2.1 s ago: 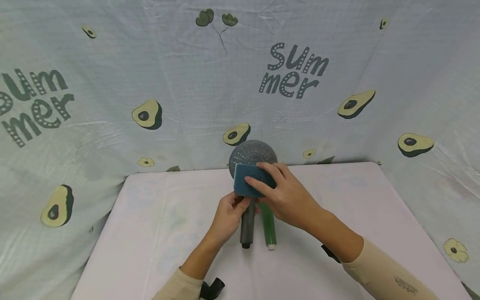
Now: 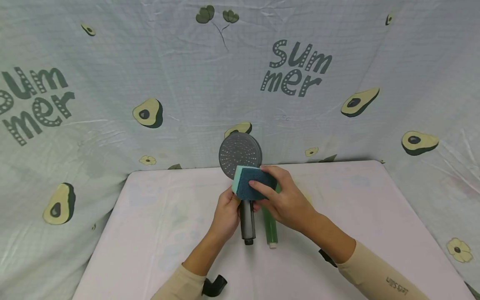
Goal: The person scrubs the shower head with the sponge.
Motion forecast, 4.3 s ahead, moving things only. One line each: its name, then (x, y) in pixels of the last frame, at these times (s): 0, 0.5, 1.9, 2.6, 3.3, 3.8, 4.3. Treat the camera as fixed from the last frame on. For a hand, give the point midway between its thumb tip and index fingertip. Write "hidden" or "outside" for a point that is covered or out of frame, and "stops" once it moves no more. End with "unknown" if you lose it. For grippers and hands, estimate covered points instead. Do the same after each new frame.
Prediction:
gray metallic shower head: (244, 181) (252, 190) (243, 178) (254, 190) stops
blue and mint sponge: (253, 182) (276, 142) (282, 157) (275, 158) (270, 161) (270, 155) (260, 179)
left hand: (245, 184) (250, 194) (239, 184) (245, 193) (249, 191) stops
right hand: (250, 191) (274, 150) (285, 156) (272, 168) (265, 173) (267, 168) (257, 191)

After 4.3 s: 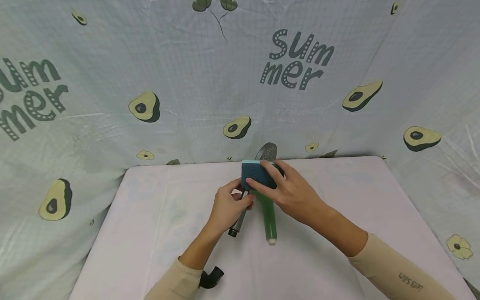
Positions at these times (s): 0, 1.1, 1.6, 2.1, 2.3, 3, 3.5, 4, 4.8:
gray metallic shower head: (253, 182) (244, 180) (245, 170) (243, 158) (243, 156) (237, 159) (241, 157) (232, 154) (238, 160)
blue and mint sponge: (259, 175) (273, 174) (267, 171) (257, 208) (257, 183) (254, 211) (253, 176) (260, 204) (261, 177)
left hand: (250, 187) (235, 168) (236, 157) (234, 144) (233, 142) (230, 141) (232, 142) (218, 138) (225, 148)
right hand: (257, 187) (269, 186) (262, 183) (255, 214) (254, 195) (258, 217) (254, 185) (255, 212) (263, 184)

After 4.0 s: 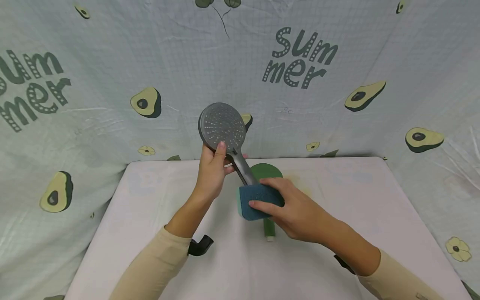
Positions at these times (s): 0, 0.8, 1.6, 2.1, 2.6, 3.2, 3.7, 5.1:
gray metallic shower head: (233, 152) (239, 157) (230, 154) (229, 154) (230, 156) (241, 165) (234, 169) (248, 170)
blue and mint sponge: (259, 202) (262, 175) (249, 217) (270, 207) (260, 210) (259, 187) (276, 180) (261, 183)
left hand: (219, 135) (226, 146) (215, 140) (212, 140) (214, 142) (227, 147) (230, 149) (239, 160)
right hand: (255, 210) (263, 182) (250, 229) (267, 214) (255, 218) (256, 196) (273, 191) (257, 194)

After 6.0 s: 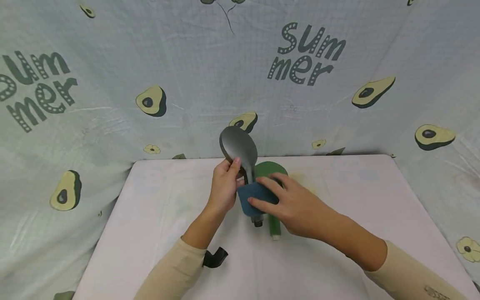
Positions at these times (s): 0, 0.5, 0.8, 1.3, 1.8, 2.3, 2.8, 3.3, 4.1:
gray metallic shower head: (247, 165) (240, 160) (248, 167) (240, 165) (239, 162) (241, 163) (233, 161) stops
blue and mint sponge: (258, 199) (261, 202) (263, 162) (262, 193) (261, 196) (259, 169) (268, 213) (247, 221) (255, 216)
left hand: (238, 155) (228, 148) (234, 153) (227, 151) (225, 148) (229, 151) (218, 146) stops
right hand: (259, 206) (257, 208) (259, 171) (262, 200) (262, 198) (258, 177) (266, 222) (249, 229) (255, 227)

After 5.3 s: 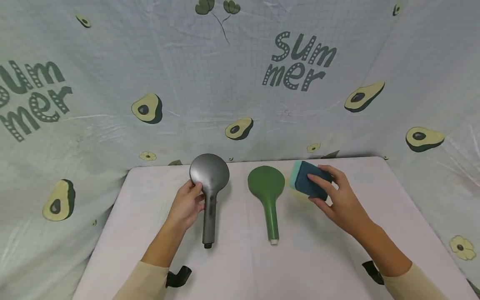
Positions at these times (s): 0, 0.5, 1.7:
gray metallic shower head: (210, 192) (206, 202) (201, 202)
blue and mint sponge: (311, 180) (321, 173) (335, 172)
left hand: (199, 178) (196, 191) (186, 193)
right hand: (307, 188) (317, 180) (331, 175)

